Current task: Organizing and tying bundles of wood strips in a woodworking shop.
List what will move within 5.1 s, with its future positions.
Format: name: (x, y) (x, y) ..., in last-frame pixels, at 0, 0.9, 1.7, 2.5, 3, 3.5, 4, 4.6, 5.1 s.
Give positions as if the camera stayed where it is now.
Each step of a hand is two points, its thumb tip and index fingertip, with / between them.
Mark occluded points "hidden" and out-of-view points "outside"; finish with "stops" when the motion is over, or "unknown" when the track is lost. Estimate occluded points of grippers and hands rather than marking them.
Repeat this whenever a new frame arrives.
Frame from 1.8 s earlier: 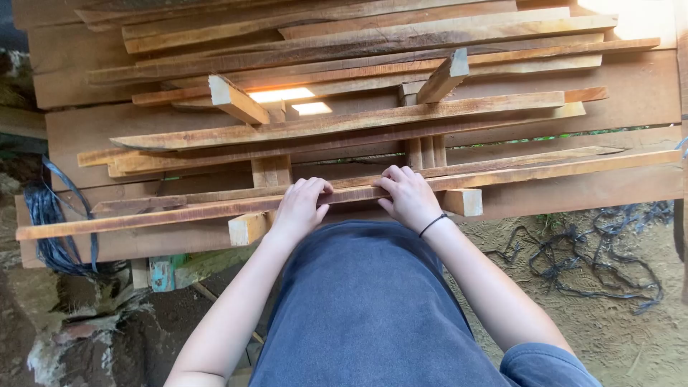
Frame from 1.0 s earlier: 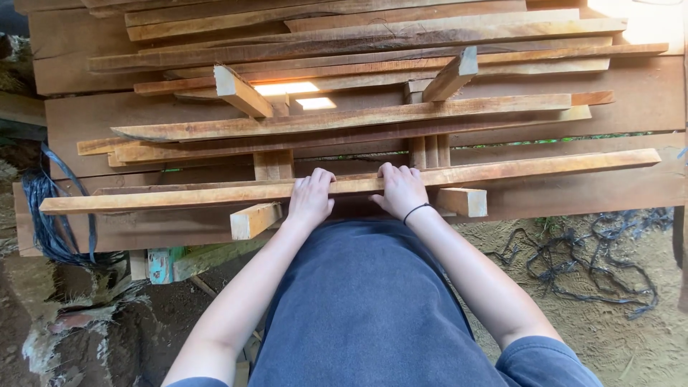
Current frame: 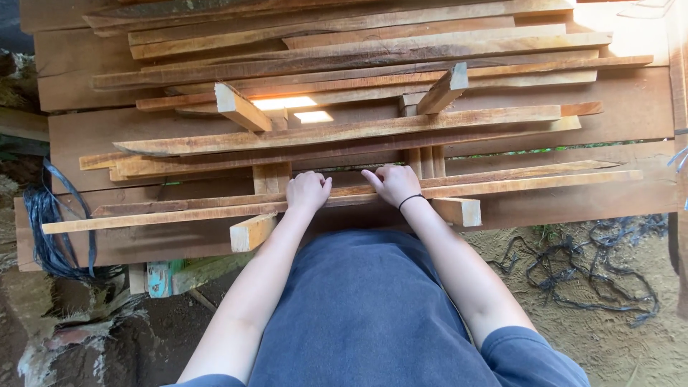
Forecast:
thin wood strip with dark side: (346, 151) (346, 151) (346, 158) (348, 171) (349, 183) stops
left hand: (330, 181)/(322, 189) (336, 180)/(321, 152) (324, 181)/(324, 154) (332, 180)/(321, 169) (322, 175)/(317, 187) (319, 173)/(314, 182) (321, 170)/(315, 178) (325, 174)/(319, 179) (325, 173)/(322, 175)
right hand: (366, 176)/(380, 183) (365, 177)/(377, 146) (373, 164)/(377, 145) (372, 178)/(378, 163) (365, 173)/(377, 183) (371, 173)/(381, 178) (370, 170)/(384, 175) (369, 156)/(371, 146) (343, 156)/(348, 126)

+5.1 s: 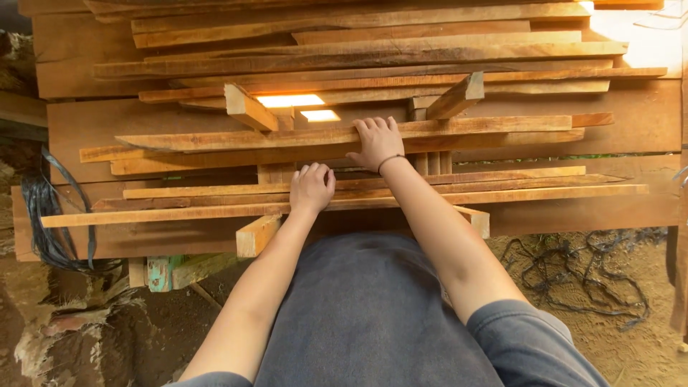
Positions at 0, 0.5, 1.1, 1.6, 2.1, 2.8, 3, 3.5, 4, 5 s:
flat golden wood strip: (346, 151) (339, 168) (342, 169) (348, 169) (347, 168) (347, 173) (348, 172) (338, 175) (340, 177) (344, 178)
wood strip with curved pointed tip: (346, 135) (341, 155) (345, 135) (345, 135) (345, 135) (345, 135) (345, 135) (345, 135) (344, 137) (348, 195)
left hand: (330, 173)/(327, 174) (336, 171)/(331, 173) (336, 177)/(325, 164) (336, 174)/(324, 166) (332, 174)/(317, 162) (329, 172)/(315, 169) (329, 172)/(315, 165) (323, 172)/(318, 172) (330, 173)/(323, 178) (338, 191)/(335, 188)
right hand: (349, 156)/(356, 125) (341, 170)/(348, 149) (346, 151)/(357, 144) (373, 166)/(387, 161) (370, 171)/(390, 157) (373, 171)/(388, 163) (374, 171)/(389, 163) (373, 161)/(379, 144) (363, 149)/(367, 127) (362, 210)/(370, 183)

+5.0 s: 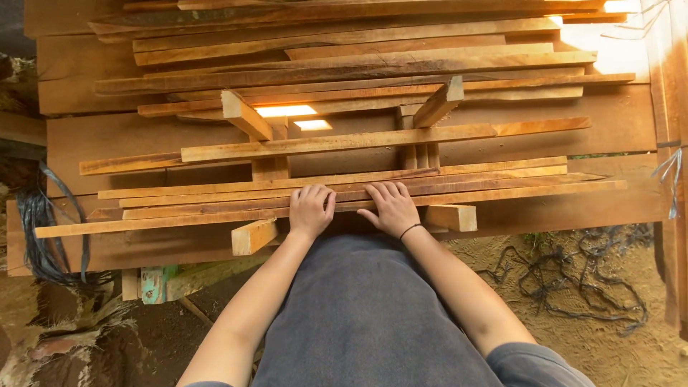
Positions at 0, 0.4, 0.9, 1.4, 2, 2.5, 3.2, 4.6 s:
short wood strip: (339, 142) (339, 142) (339, 157) (348, 167) (348, 193) (349, 194) (349, 194) (349, 183)
long reddish-brown wood strip: (338, 146) (338, 146) (338, 146) (338, 146) (338, 146) (349, 153) (342, 180) (345, 176)
left hand: (335, 194)/(332, 192) (328, 166)/(323, 185) (343, 173)/(324, 150) (333, 169)/(324, 161) (334, 194)/(329, 181) (338, 174)/(327, 153) (334, 171)/(326, 176) (317, 159)/(317, 194)
right hand: (358, 212)/(365, 185) (369, 169)/(375, 162) (362, 162)/(374, 148) (360, 174)/(368, 159) (361, 204)/(371, 176) (362, 156)/(378, 141) (357, 181)/(371, 170) (384, 207)/(365, 164)

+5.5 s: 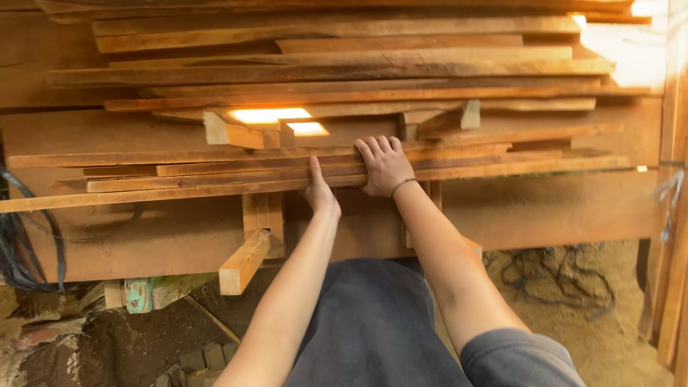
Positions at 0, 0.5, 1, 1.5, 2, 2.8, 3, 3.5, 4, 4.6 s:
long pale wood strip: (317, 183) (309, 182) (318, 183) (345, 184) (344, 182) (327, 169) stops
thin wood strip with dark side: (328, 160) (324, 160) (334, 158) (349, 157) (346, 154) hidden hidden hidden hidden hidden
wood strip with curved pointed tip: (326, 172) (323, 171) (331, 172) (352, 173) (349, 171) (332, 158) stops
short wood strip: (335, 161) (332, 160) (338, 160) (350, 161) (349, 159) (341, 149) stops
long reddish-brown wood strip: (320, 152) (316, 150) (325, 152) (350, 152) (351, 151) (327, 138) stops
piece of black plastic twine: hidden hidden hidden hidden hidden hidden hidden outside (64, 204) (39, 219)
left hand: (314, 151)/(314, 168) (343, 184)/(345, 191) (335, 153)/(326, 142) (337, 157)/(326, 144) (340, 152)/(325, 140) (301, 171)/(306, 158) (152, 193)/(163, 184) (95, 245)/(99, 242) (57, 253)/(54, 250) (76, 246)/(82, 244)
right hand: (371, 185)/(358, 140) (369, 184)/(356, 139) (371, 183)/(358, 138) (376, 184)/(359, 140) (374, 186)/(362, 138) (298, 182)/(305, 156) (167, 208)/(166, 200) (38, 261)/(38, 252) (68, 242)/(89, 231) (64, 223)/(57, 224)

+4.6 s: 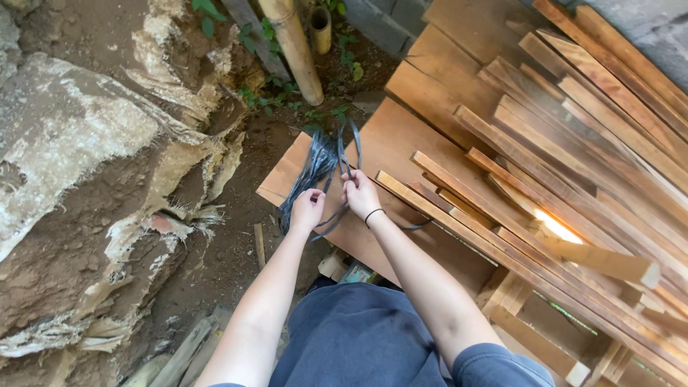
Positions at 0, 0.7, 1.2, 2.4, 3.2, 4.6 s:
piece of black plastic twine: (348, 172) (483, 188) (497, 219) (535, 274) (542, 239) (527, 246)
left hand: (323, 197)/(322, 196) (390, 230)/(391, 226) (442, 239)/(458, 239) (513, 280)/(512, 289) (559, 240)/(536, 244) (536, 250)/(534, 261)
right hand: (350, 183)/(343, 180) (483, 191)/(478, 191) (498, 215)/(494, 217) (552, 257)/(533, 243) (528, 254)/(527, 255) (526, 256)/(524, 250)

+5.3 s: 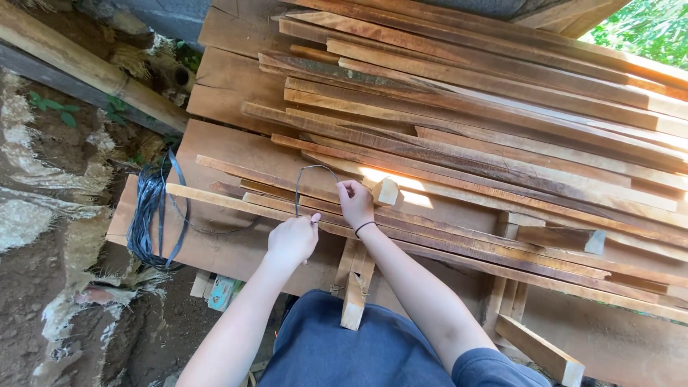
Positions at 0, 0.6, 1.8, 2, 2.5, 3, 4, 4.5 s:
piece of black plastic twine: (306, 183) (336, 197) (335, 203) (334, 203) (342, 206) (338, 211) (340, 212) (335, 208)
left hand: (319, 221)/(311, 238) (347, 162)/(341, 177) (337, 188)/(339, 189) (335, 187)/(333, 192) (343, 218)/(336, 235) (327, 199)/(334, 212) (343, 223)/(338, 236) (327, 217)/(324, 229)
right hand: (338, 186)/(337, 188) (339, 197)/(337, 198) (343, 193)/(342, 183) (343, 178)/(338, 182) (346, 171)/(347, 180) (345, 174)/(339, 174) (338, 185)/(344, 194) (339, 174)/(335, 185)

